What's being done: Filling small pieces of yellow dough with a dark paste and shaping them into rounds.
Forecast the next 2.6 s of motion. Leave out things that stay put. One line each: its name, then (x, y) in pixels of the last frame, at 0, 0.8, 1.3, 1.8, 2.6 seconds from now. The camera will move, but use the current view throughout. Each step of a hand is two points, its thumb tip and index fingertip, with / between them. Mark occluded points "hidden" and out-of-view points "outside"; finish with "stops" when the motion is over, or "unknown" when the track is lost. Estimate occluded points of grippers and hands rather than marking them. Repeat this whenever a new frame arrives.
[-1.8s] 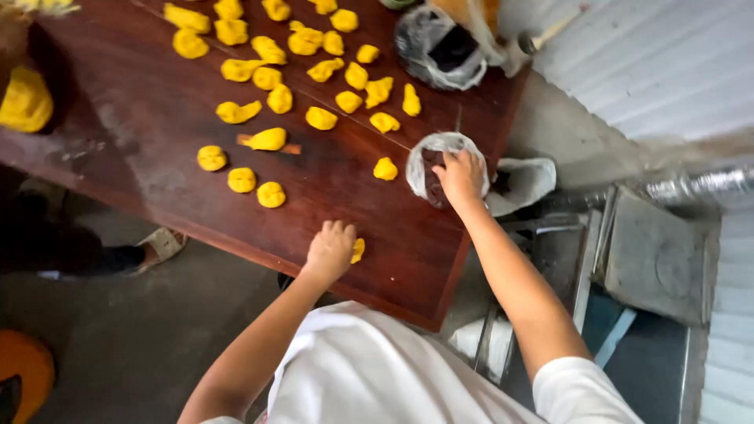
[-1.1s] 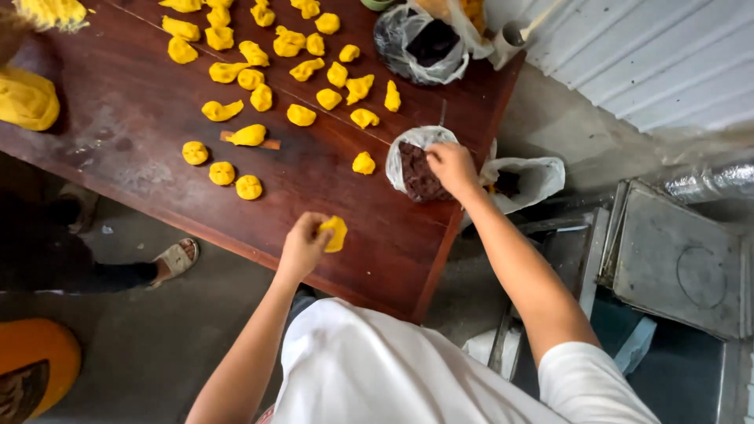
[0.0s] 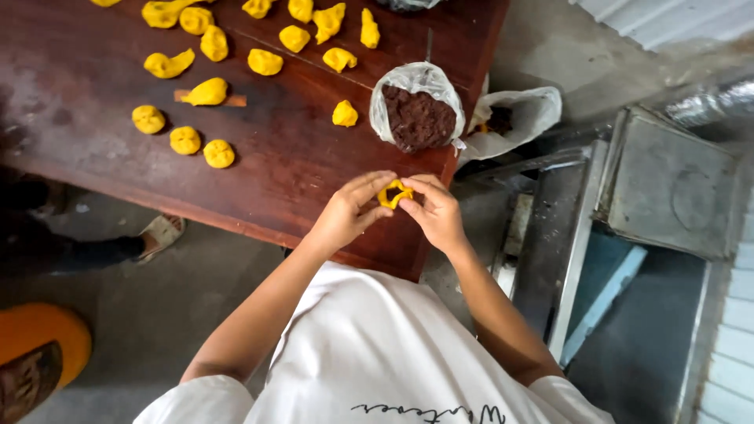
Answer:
yellow dough piece: (395, 194) (359, 203) (340, 205) (257, 199) (91, 186)
yellow dough piece: (213, 44) (213, 44) (213, 44) (213, 44) (264, 109)
left hand: (391, 212)/(393, 176) (354, 212)/(353, 205) (346, 207)/(333, 174) (183, 168)/(174, 155) (227, 114)/(223, 114)
right hand: (401, 204)/(403, 182) (366, 206)/(365, 202) (374, 209)/(369, 196) (378, 206)/(373, 192) (369, 205)/(366, 195)

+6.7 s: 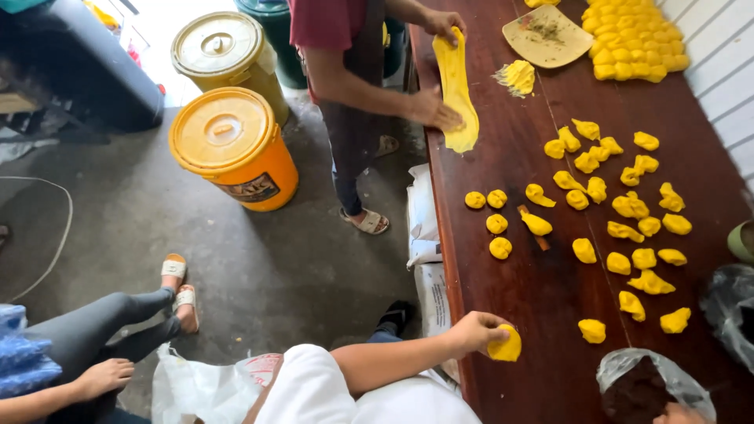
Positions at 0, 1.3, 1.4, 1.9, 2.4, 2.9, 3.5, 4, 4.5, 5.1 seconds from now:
yellow dough piece: (504, 343) (565, 367) (563, 380) (558, 380) (533, 372) (510, 351) (514, 356) (519, 384) (523, 372) (519, 370)
left hand: (509, 333)/(512, 331) (555, 373)/(557, 361) (552, 377)/(553, 367) (545, 373)/(551, 362) (535, 368)/(543, 362) (512, 347)/(520, 337) (509, 365)/(518, 347) (507, 373)/(511, 374) (506, 378)/(514, 368) (509, 375)/(523, 371)
right hand: (729, 420)/(711, 394) (553, 384)/(571, 374) (555, 390)/(568, 388) outside (543, 379)/(551, 369) (511, 369)/(526, 346) (529, 373)/(539, 361) (515, 391)/(537, 373) (511, 381)/(518, 378) (540, 407)/(550, 396)

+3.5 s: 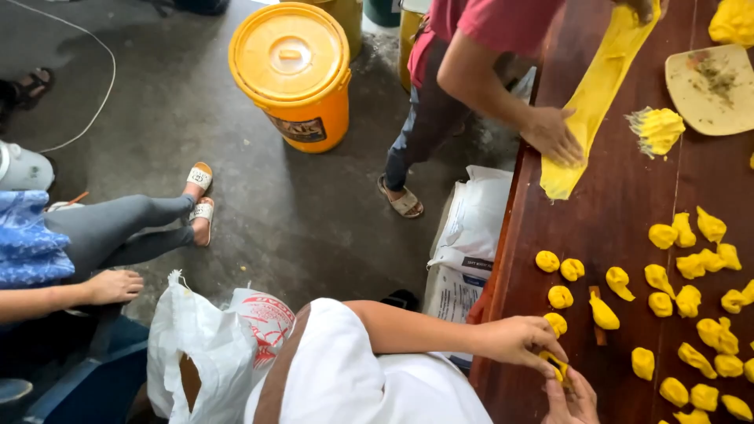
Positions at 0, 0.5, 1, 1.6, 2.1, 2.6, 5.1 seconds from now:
yellow dough piece: (555, 366) (549, 392) (557, 382) (557, 382) (573, 308) (589, 232) (589, 232)
yellow dough piece: (603, 312) (603, 312) (603, 312) (603, 312) (603, 312) (578, 348) (534, 383)
left hand: (548, 374)/(563, 359) (536, 375)/(538, 376) (533, 380)/(546, 373) (540, 380)/(558, 382) (616, 260)/(629, 241) (554, 338)/(599, 346) (545, 389)/(552, 382)
right hand: (556, 380)/(570, 373) (538, 394)/(569, 386) (537, 383)/(546, 384) (561, 417)/(575, 411) (564, 423)/(571, 417) outside unknown

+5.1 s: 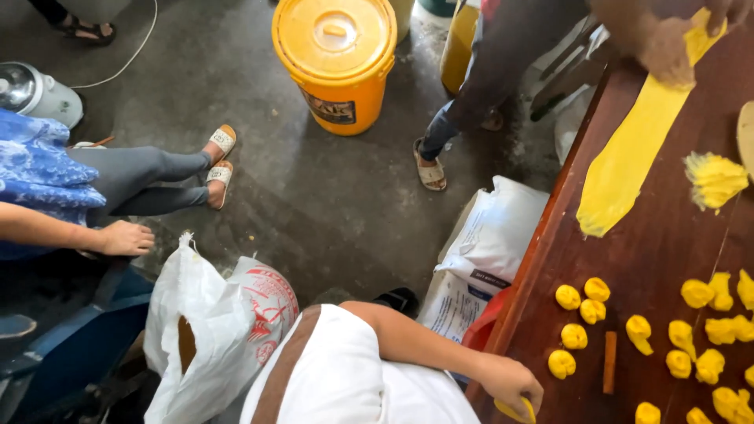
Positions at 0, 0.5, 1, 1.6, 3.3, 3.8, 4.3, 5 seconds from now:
yellow dough piece: (516, 410) (513, 419) outside outside (550, 393) (560, 380) (569, 407) outside
left hand: (525, 418)/(532, 413) (519, 423)/(527, 419) outside/(537, 423) (583, 400)/(590, 407) (553, 382)/(557, 380) (557, 371)/(562, 362) (572, 416)/(584, 404) outside

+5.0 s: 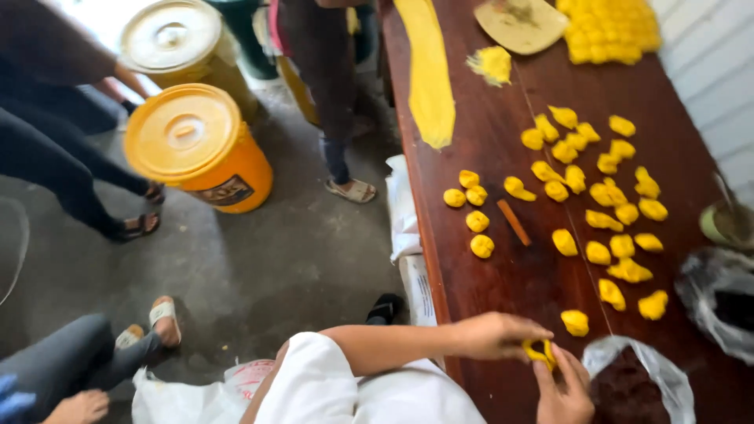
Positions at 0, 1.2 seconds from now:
yellow dough piece: (540, 352) (508, 342)
left hand: (527, 361)/(551, 336) (495, 345)/(504, 344)
right hand: (538, 365)/(554, 351) (505, 354)/(507, 351)

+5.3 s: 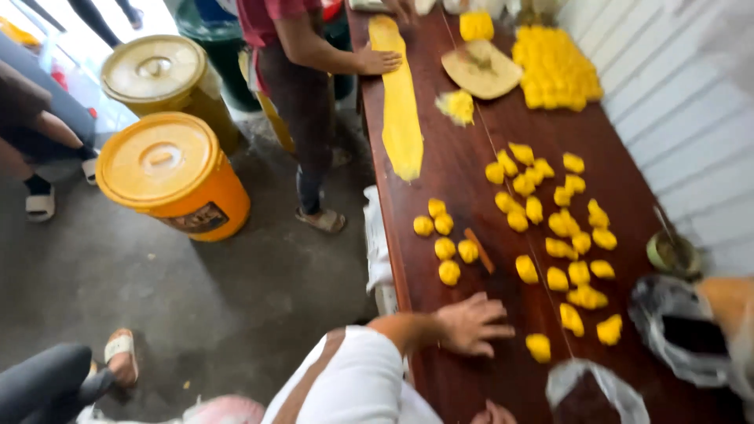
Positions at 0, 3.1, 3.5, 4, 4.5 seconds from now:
yellow dough piece: hidden (433, 323) (467, 322) (471, 324) (457, 340)
left hand: (489, 354)/(510, 330) (433, 318)/(438, 314) (458, 311)/(472, 309) (469, 322)/(478, 316) (451, 344)/(462, 337)

